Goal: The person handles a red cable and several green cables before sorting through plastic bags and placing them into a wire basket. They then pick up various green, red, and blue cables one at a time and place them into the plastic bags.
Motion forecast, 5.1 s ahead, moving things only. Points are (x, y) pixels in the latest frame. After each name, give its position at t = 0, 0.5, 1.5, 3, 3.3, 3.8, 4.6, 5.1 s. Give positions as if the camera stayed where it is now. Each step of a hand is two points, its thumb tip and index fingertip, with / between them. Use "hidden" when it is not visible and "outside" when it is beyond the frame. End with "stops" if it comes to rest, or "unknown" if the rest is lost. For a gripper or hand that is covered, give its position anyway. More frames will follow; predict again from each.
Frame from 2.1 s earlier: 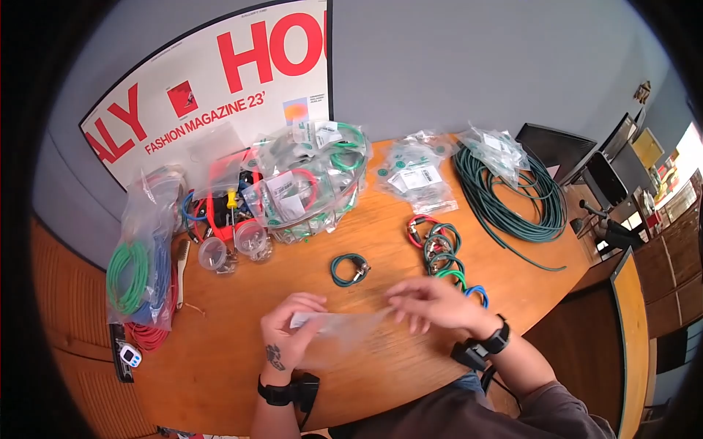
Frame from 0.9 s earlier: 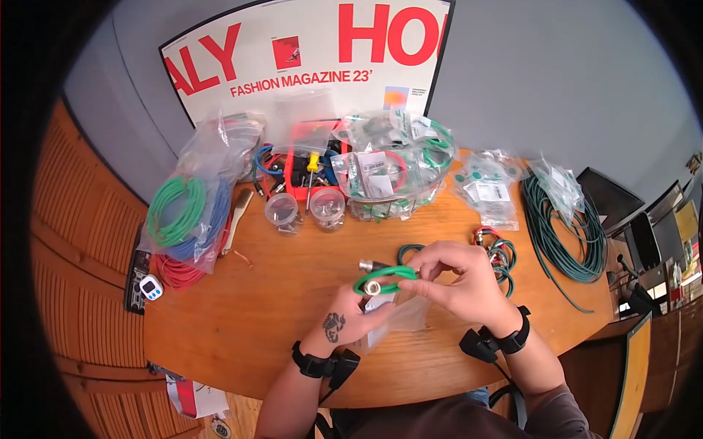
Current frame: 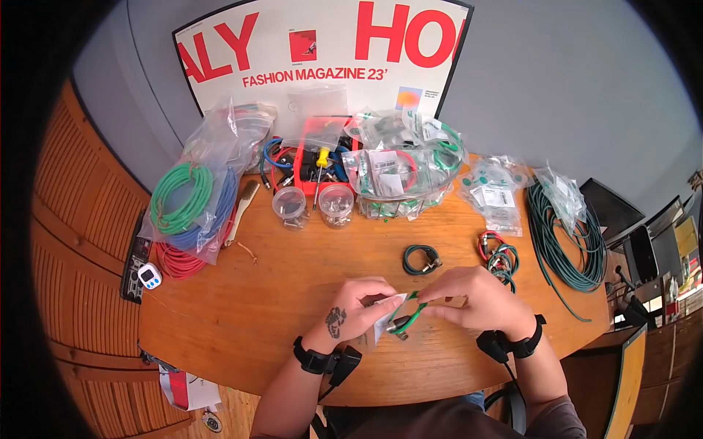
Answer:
clear labeled plastic bag: (391, 317) (385, 311) (387, 330) (416, 273) (460, 145) (401, 147) (415, 149) (415, 149)
bright green coiled cable: (408, 314) (410, 315) (404, 309) (418, 286) (460, 163) (449, 161) (434, 159) (434, 159)
left hand: (397, 302)/(396, 303) (395, 297)/(395, 301) (385, 288)/(390, 290) (379, 268)/(386, 260) (373, 268)/(381, 264) (373, 271)/(382, 270) stops
right hand: (436, 310)/(426, 297) (427, 325)/(409, 316) (421, 326)/(422, 318) (432, 264)/(430, 264) (473, 149)/(476, 152) (417, 161)/(423, 156) (504, 210)/(509, 192) (525, 203)/(530, 181)

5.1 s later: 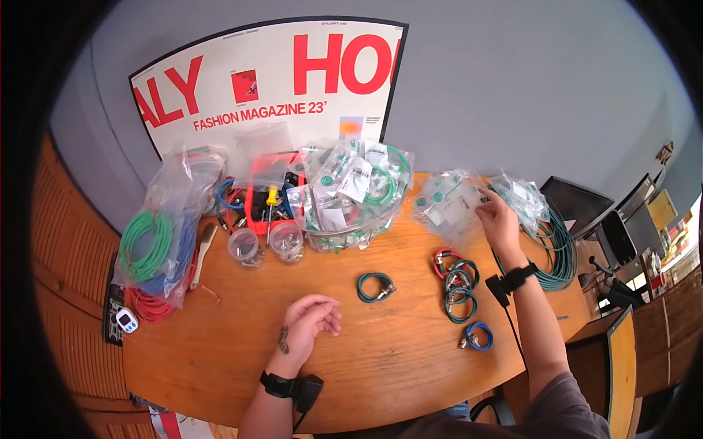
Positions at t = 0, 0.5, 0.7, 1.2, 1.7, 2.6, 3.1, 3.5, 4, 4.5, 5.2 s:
clear labeled plastic bag: (454, 209) (399, 268) (378, 292) (361, 310) (366, 318) (367, 336) (369, 340) (367, 343) (393, 349) (407, 361) (387, 374)
dark green coiled cable: (460, 305) (460, 305) (460, 305) (460, 305) (460, 305) (460, 305) (460, 305) (464, 302) (470, 298) (408, 327) (399, 352)
left hand: (327, 305)/(336, 304) (333, 309)/(343, 306) (338, 314)/(351, 304) (349, 322)/(352, 313) (351, 322)/(349, 306) (355, 330)/(357, 308) (353, 333)/(357, 305) (340, 331)/(355, 314) (369, 337)/(381, 336) (388, 339)/(394, 339) (358, 348)/(355, 327)
right hand: (478, 216)/(481, 193) (435, 265)/(427, 260) (412, 287)/(400, 283) (393, 318)/(388, 299) (397, 340)/(396, 322) (396, 369)/(392, 356) (400, 359)/(394, 347) (460, 312)/(459, 306) (482, 300)/(483, 286) (426, 336)/(428, 325) (419, 354)/(416, 341)

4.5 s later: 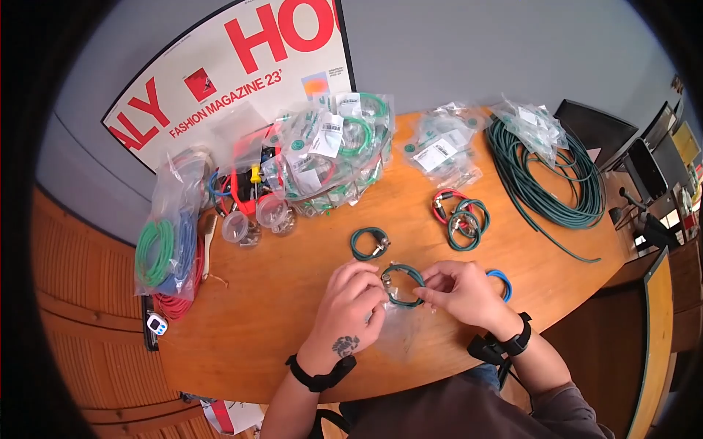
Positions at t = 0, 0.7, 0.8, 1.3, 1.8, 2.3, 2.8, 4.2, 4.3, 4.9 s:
clear labeled plastic bag: (398, 325) (382, 339) (383, 343) (379, 351) (374, 332) (374, 316) (365, 293) (286, 133) (279, 135) (302, 135)
dark green coiled cable: (402, 285) (398, 313) (396, 317) (392, 329) (383, 323) (378, 321) (382, 305) (287, 139) (289, 139) (300, 140)
left hand: (375, 301)/(381, 301) (350, 313)/(345, 291) (350, 318)/(344, 295) (356, 318)/(361, 302) (345, 301)/(340, 300) (350, 282)/(345, 282) (330, 260)/(328, 256) (314, 250)/(319, 248) stops
right hand: (422, 294)/(425, 281) (418, 315)/(413, 300) (417, 319)/(409, 302) (414, 337)/(381, 310) (394, 316)/(387, 300) (390, 308)/(387, 296) (400, 306)/(389, 284) (292, 131)/(291, 111) (276, 145)/(271, 127) (392, 109)/(388, 100)

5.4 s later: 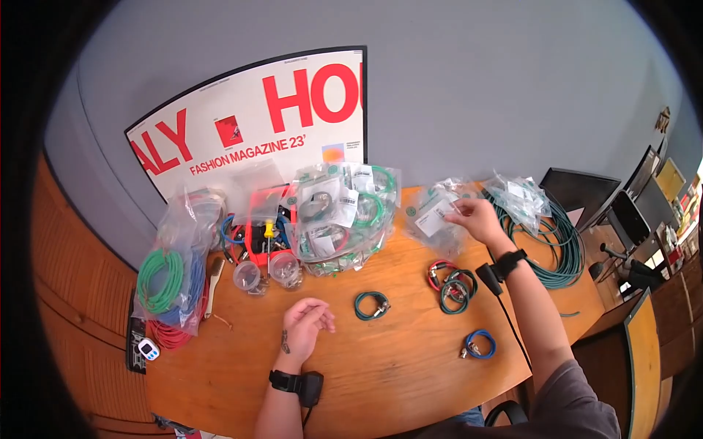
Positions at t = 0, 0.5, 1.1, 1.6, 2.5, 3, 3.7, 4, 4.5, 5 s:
clear labeled plastic bag: (436, 219) (496, 260) (468, 278) (501, 244) (473, 281) (475, 291) (486, 301) (489, 295) (498, 294) (490, 294)
dark green coiled cable: (454, 296) (454, 296) (454, 296) (457, 296) (481, 246) (492, 275) (479, 294) (480, 296) (490, 302) (478, 304)
left hand: (320, 308)/(326, 306) (335, 306)/(340, 303) (467, 287)/(458, 269) (452, 293)/(445, 284) (472, 263)/(468, 245) (483, 286)/(484, 268) (475, 300)/(471, 284) (478, 301)/(476, 287) (491, 297)/(486, 291) (484, 310)/(488, 291)
right hand: (449, 222)/(454, 207) (493, 255)/(484, 260) (481, 265)/(472, 267) (496, 253)/(483, 245) (473, 283)/(466, 290) (469, 288)/(460, 299) (479, 305)/(454, 303) (490, 288)/(454, 290) (502, 279)/(458, 283) (492, 274)/(457, 278)

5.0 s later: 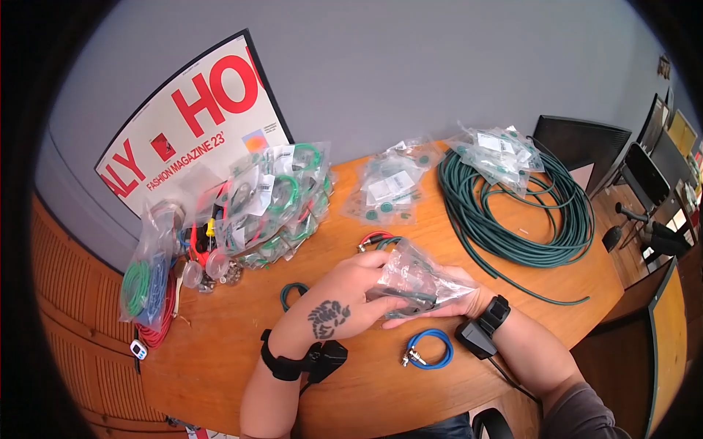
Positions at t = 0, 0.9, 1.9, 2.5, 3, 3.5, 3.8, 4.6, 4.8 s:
clear labeled plastic bag: (417, 285) (366, 266) (251, 183) (256, 196) stops
dark green coiled cable: (409, 299) (361, 277) hidden (250, 203) stops
clear plastic bag with split label: (387, 190) (387, 190) (387, 190) (395, 186) (401, 190) (398, 252) (396, 255) (392, 248) (392, 247)
left hand: (403, 309)/(411, 282) (350, 252)/(352, 238) (244, 177)/(241, 158) (390, 212)/(390, 196) (380, 224)/(388, 218) (367, 268)/(364, 235) (383, 265)/(366, 237) (365, 256)/(366, 253) (367, 256)/(367, 255)
right hand: (426, 255)/(382, 263) (425, 238)/(376, 257) (417, 250)/(401, 260) (427, 242)/(420, 251) (446, 213)/(397, 229) (410, 247)/(401, 229) (411, 249)/(399, 236) (420, 236)/(406, 237) (421, 234)/(407, 236)

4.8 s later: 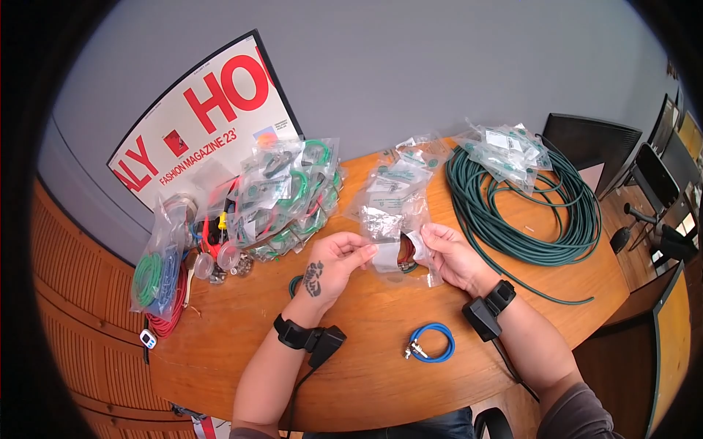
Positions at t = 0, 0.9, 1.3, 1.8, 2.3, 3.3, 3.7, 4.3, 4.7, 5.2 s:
clear plastic bag with split label: (398, 241) (396, 247) (430, 167) (425, 227) (409, 218) (530, 205) stops
clear labeled plastic bag: (384, 190) (384, 190) (384, 190) (384, 190) (388, 192) (393, 196) (395, 193) (403, 198) (402, 179) (408, 187)
left hand: (373, 249)/(373, 249) (383, 254)/(381, 251) (391, 182)/(395, 174) (393, 232)/(400, 227) (374, 229)/(378, 223) (381, 211)/(367, 180) (372, 180)/(366, 158) (394, 210)/(384, 188) (382, 183)/(380, 176) (400, 195)/(388, 171)
right hand: (426, 229)/(413, 231) (427, 228)/(412, 222) (430, 225)/(413, 217) (460, 202)/(427, 202) (434, 219)/(413, 221) (441, 219)/(421, 213) (446, 218)/(435, 204) stops

